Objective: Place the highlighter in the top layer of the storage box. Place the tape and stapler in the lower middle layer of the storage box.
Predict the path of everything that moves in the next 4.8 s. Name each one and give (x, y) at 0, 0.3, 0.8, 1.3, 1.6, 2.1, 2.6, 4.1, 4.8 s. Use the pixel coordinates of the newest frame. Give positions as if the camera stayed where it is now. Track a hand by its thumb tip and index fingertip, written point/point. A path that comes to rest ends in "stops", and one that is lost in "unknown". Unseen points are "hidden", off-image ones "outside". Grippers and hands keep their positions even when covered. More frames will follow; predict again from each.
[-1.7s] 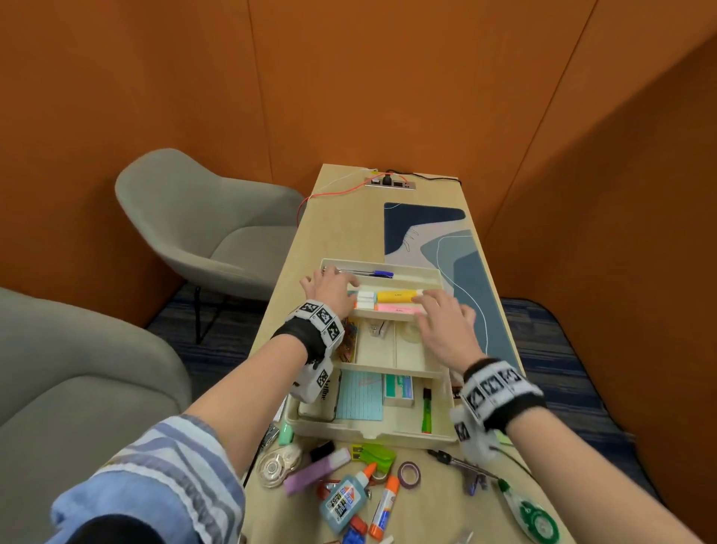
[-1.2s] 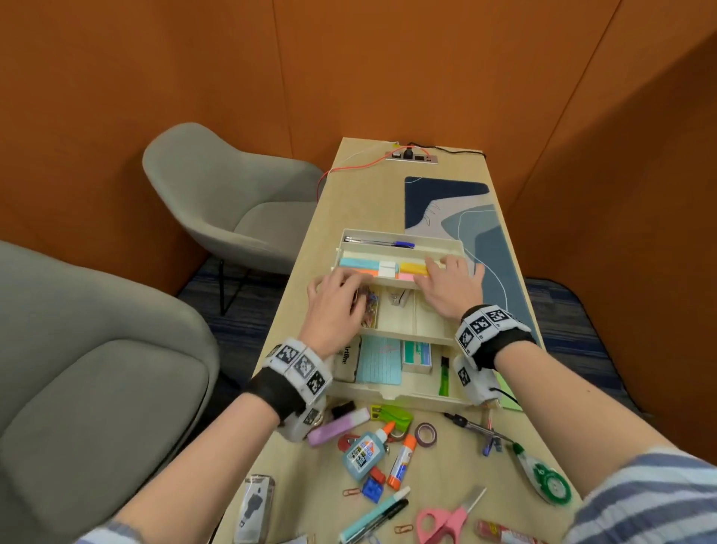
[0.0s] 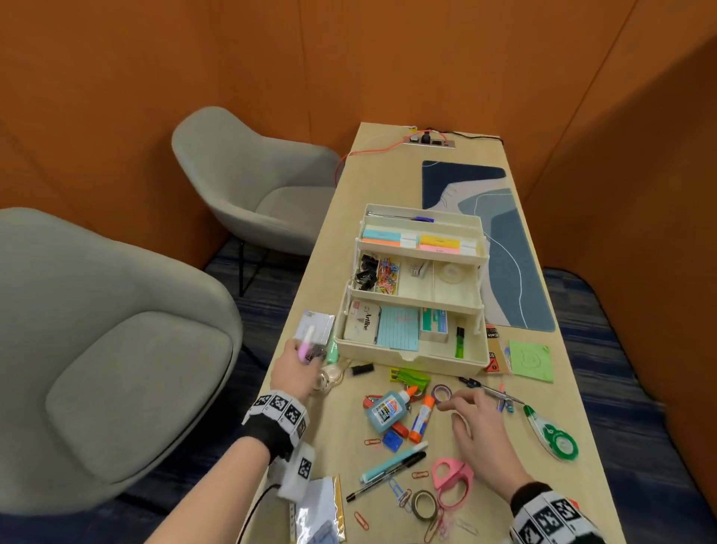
purple highlighter: (306, 345) (329, 334) (316, 327) (323, 283) (385, 247) (398, 218) (407, 228) (391, 228) (391, 228)
green highlighter: (333, 352) (333, 352) (327, 331) (366, 282) (420, 254) (444, 232) stops
purple tape roll: (441, 394) (441, 394) (441, 394) (441, 394) (441, 394) (441, 394) (441, 394) (454, 373) (464, 286)
left hand: (315, 359)/(308, 353) (342, 358)/(330, 347) (326, 339)/(312, 341) (348, 298)/(344, 288) (401, 266)/(394, 252) (396, 224)/(395, 215) (399, 231)/(403, 223) (376, 390)/(383, 391) (425, 392)/(424, 387)
right hand: (454, 416)/(436, 411) (456, 416)/(438, 413) (437, 397)/(423, 396) (421, 274)/(413, 265) (455, 244)/(447, 245) (473, 222)/(472, 217) (471, 261)/(465, 251) (453, 374)/(453, 375) (450, 313)/(447, 297)

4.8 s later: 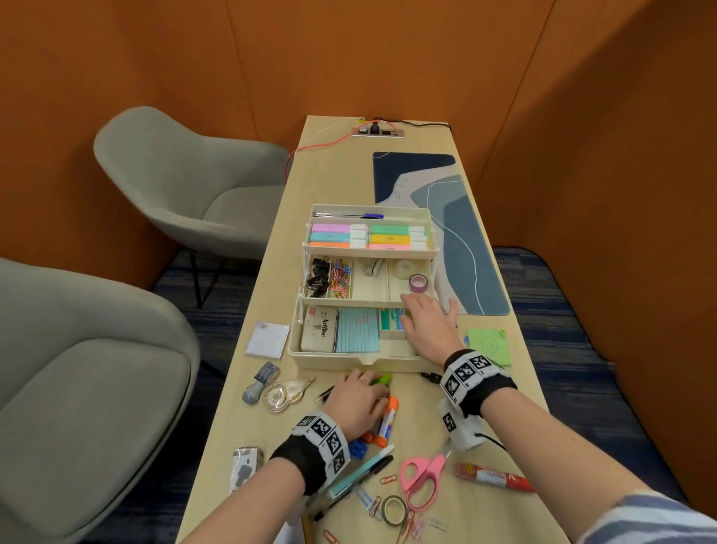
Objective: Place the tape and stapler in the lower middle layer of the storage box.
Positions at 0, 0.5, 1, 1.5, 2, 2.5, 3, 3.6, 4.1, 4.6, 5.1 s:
orange-brown tape roll: hidden (379, 391) (424, 386) (498, 434) (455, 422) (422, 290) (419, 292) stops
dark green tape roll: (393, 510) (393, 510) (393, 510) (394, 512) (395, 514) (400, 302) (400, 293) (399, 285) stops
lime green stapler: (384, 380) (344, 371) (318, 399) (312, 399) stops
black and silver drawing compass: (431, 377) (431, 377) (431, 377) (431, 377) (431, 377) (431, 377) (431, 377) (431, 377) (431, 377) (444, 385) (428, 367)
left hand: (386, 395)/(387, 389) (344, 388)/(348, 371) (336, 422)/(341, 409) (405, 486)/(409, 481) (382, 518)/(392, 502) (400, 311)/(397, 305) (395, 288)/(399, 279) (353, 365)/(359, 358) (331, 435)/(342, 430) (341, 434)/(350, 430) (329, 422)/(340, 419)
right hand: (405, 312)/(401, 295) (382, 392)/(379, 390) (427, 401)/(423, 383) (500, 457)/(498, 441) (458, 443)/(456, 433) (429, 299)/(424, 297) (417, 289)/(415, 287) (466, 359)/(451, 358) (485, 414)/(474, 411) (466, 387)/(460, 379) (443, 362)/(443, 358)

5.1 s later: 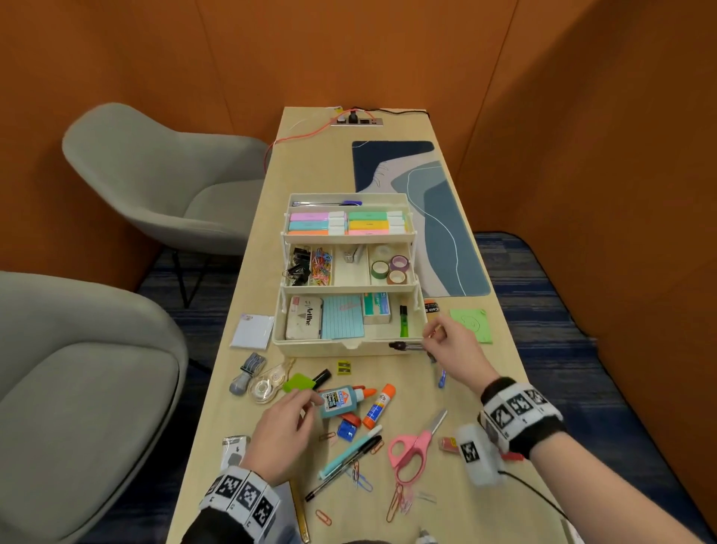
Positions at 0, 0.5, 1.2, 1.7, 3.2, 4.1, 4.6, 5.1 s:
blue glue bottle: (341, 400) (341, 400) (341, 400) (340, 402) (415, 391) stops
black and silver drawing compass: (410, 347) (403, 332) (396, 317) (396, 317) (396, 317) hidden hidden hidden
red stapler: hidden hidden hidden hidden (450, 356) (399, 319) (397, 320) (396, 311)
left hand: (315, 406)/(326, 402) (306, 409)/(317, 406) (294, 407)/(303, 406) (318, 411)/(330, 381) (404, 323)/(388, 339) (394, 324)/(396, 326) (365, 326)/(377, 300) (364, 325)/(368, 314)
right hand: (424, 341)/(424, 337) (410, 309)/(404, 312) (446, 422)/(433, 409) (342, 415)/(342, 389) (460, 351)/(455, 350) (402, 298)/(401, 302) (400, 314)/(398, 314) (400, 316)/(395, 313)

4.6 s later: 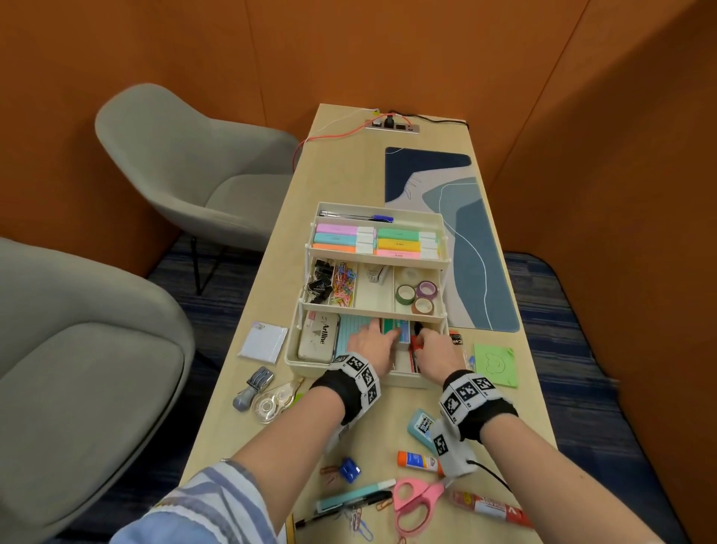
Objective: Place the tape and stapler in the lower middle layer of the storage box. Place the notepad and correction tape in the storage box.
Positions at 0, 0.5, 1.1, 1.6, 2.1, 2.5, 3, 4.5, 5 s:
red stapler: (414, 345) (415, 336) stops
green sticky notepad: (495, 365) (495, 365) (495, 365) (494, 363) (489, 371) (481, 365) (484, 390) (365, 394) (333, 411)
white notepad: (263, 342) (263, 342) (263, 342) (263, 342) (263, 342) (271, 335) (270, 338) (340, 373) hidden
left hand: (382, 352)/(398, 326) (382, 355)/(388, 342) (323, 436)/(333, 429) (298, 451)/(310, 451) (275, 402)/(284, 401) (277, 348)/(256, 326) (264, 340)/(251, 314) (356, 386)/(352, 367) (318, 408)/(323, 386)
right hand: (421, 346)/(419, 344) (421, 348)/(416, 344) (412, 361)/(405, 349) (502, 379)/(488, 354) (494, 393)/(501, 384) (475, 377)/(498, 349) (482, 395)/(507, 388) (381, 396)/(391, 391) (452, 361)/(459, 368)

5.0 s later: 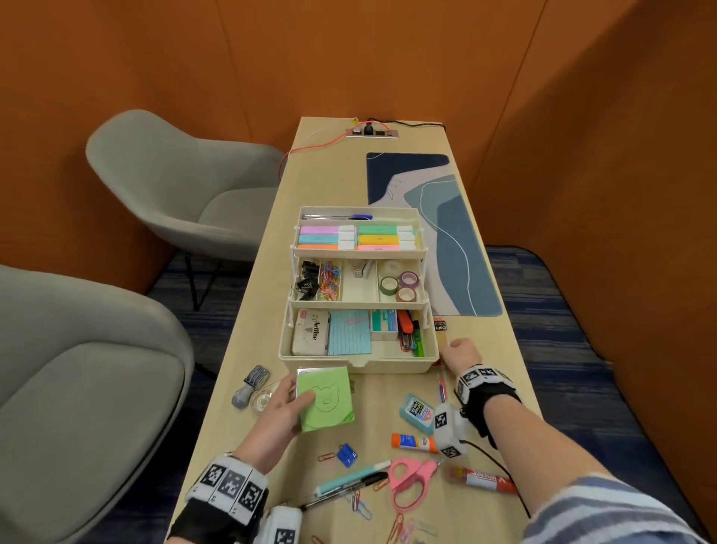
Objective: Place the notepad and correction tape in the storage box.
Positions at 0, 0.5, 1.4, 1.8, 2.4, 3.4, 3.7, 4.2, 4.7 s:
green sticky notepad: (325, 398) (301, 404) (286, 364) (286, 365) (287, 365) (226, 417) (255, 402) (329, 367) (338, 347)
brown envelope packet: (441, 337) (473, 330) (345, 334) (332, 331) (334, 346) hidden hidden hidden hidden
gold-edged white notepad: (274, 530) (274, 530) (274, 530) (274, 530) (274, 530) (278, 527) (313, 486) (363, 353) (367, 342)
left hand: (311, 396)/(314, 376) (287, 403)/(294, 380) (267, 357)/(284, 337) (268, 359)/(285, 339) (271, 360)/(284, 337) (214, 419)/(212, 383) (243, 402)/(238, 369) (316, 371)/(314, 340) (310, 343)/(297, 323)
right hand: (438, 347)/(445, 353) (480, 341)/(482, 336) (357, 337)/(362, 336) (331, 335)/(337, 345) (326, 333)/(325, 339) outside/(268, 489) (319, 478)/(304, 472) (362, 362)/(359, 354) (350, 348)/(353, 339)

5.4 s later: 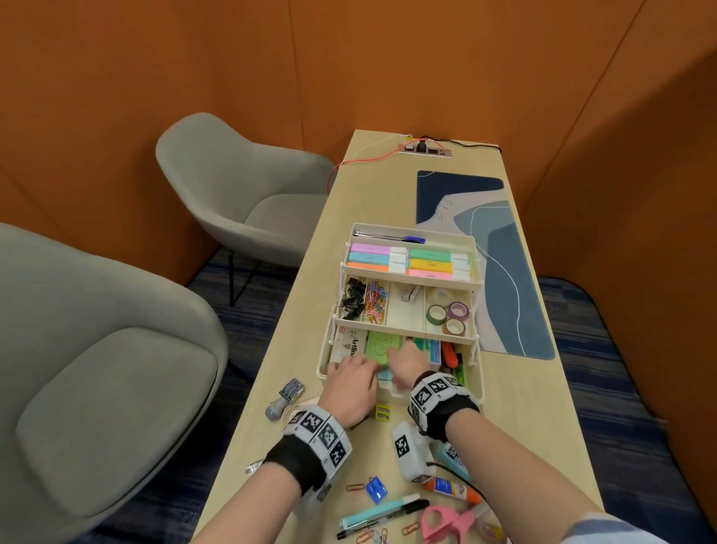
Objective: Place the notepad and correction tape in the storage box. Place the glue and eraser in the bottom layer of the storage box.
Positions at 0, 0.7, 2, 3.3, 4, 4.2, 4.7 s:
green correction tape: (556, 487) (556, 487) (543, 481) (406, 322) stops
clear correction tape: (302, 419) (302, 419) (302, 419) (302, 419) (322, 408) hidden hidden
left hand: (376, 367)/(382, 363) (391, 368)/(382, 374) (368, 459)/(379, 458) (312, 452)/(323, 450) (304, 430)/(311, 402) (313, 419)/(302, 382) (419, 318)/(405, 306)
right hand: (392, 348)/(400, 353) (412, 359)/(407, 344) (545, 503)/(556, 462) (423, 347)/(410, 332) (490, 518)/(472, 509) (489, 506)/(479, 487) (462, 473)/(466, 447)

